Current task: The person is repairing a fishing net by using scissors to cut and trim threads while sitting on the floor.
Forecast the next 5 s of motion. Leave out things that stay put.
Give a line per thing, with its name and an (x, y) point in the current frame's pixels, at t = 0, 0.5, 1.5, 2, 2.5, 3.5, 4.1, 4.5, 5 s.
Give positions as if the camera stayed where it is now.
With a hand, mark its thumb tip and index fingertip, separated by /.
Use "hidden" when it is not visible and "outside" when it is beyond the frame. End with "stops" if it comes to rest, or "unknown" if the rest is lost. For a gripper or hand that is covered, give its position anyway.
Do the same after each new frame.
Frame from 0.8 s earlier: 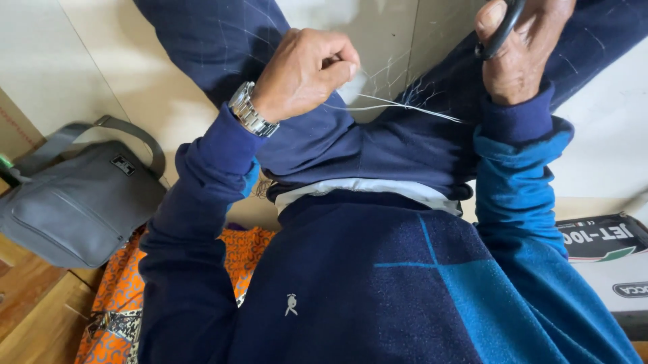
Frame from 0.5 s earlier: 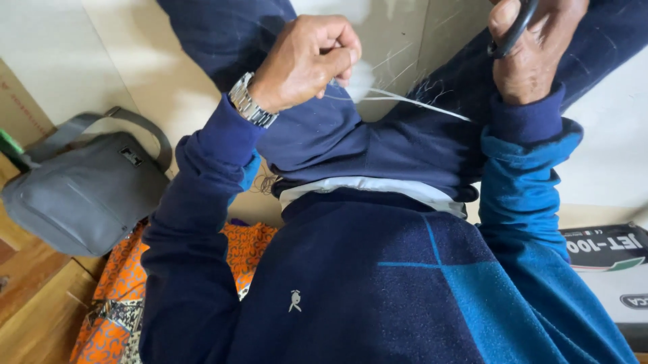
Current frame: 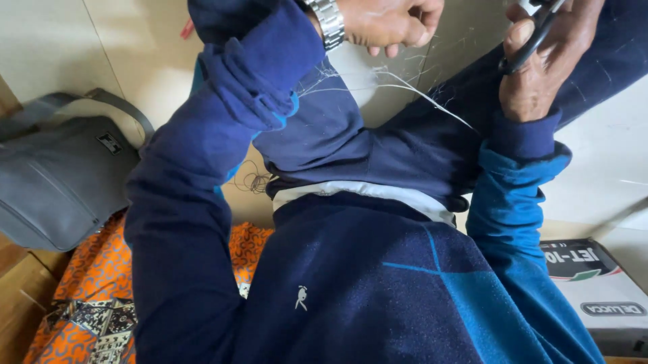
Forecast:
black-handled scissors: (542, 22) (534, 23) (598, 30) (412, 49) (450, 51) (436, 36) (478, 70) (512, 91) (634, 167)
thin white fishing net: (410, 73) (409, 82) (405, 87) (393, 72) (394, 80) (397, 79) (384, 92) (410, 101) (440, 111)
left hand: (419, 41)/(423, 41) (408, 54)/(404, 58) (370, 77)/(371, 78) (385, 61)/(380, 68) (370, 67)/(383, 56) (380, 54)/(381, 61) (338, 62)/(336, 71) (362, 86)/(362, 93) (397, 87)/(406, 95)
right hand: (511, 40)/outside (503, 49)/outside (577, 17)/(603, 6) (380, 86)/(399, 44) (425, 80)/(436, 41) (417, 54)/(423, 22) (462, 130)/(447, 70) (468, 156)/(493, 100) (541, 198)/(598, 136)

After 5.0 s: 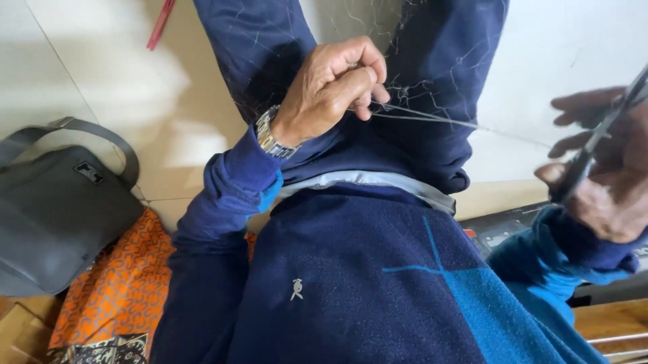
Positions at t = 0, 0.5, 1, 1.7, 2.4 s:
black-handled scissors: (611, 123) (628, 100) (634, 97) (631, 128) (532, 95)
thin white fishing net: (415, 96) (410, 94) (461, 76) (463, 66) (472, 69)
left hand: (370, 78)/(379, 84) (360, 63)/(365, 65) (432, 91)/(438, 81) (443, 61)/(439, 72) (453, 84)/(445, 74)
right hand: (527, 168)/(572, 99) (576, 127)/(606, 81) (582, 121)/(609, 80) (548, 146)/(608, 108) (467, 131)/(514, 86)

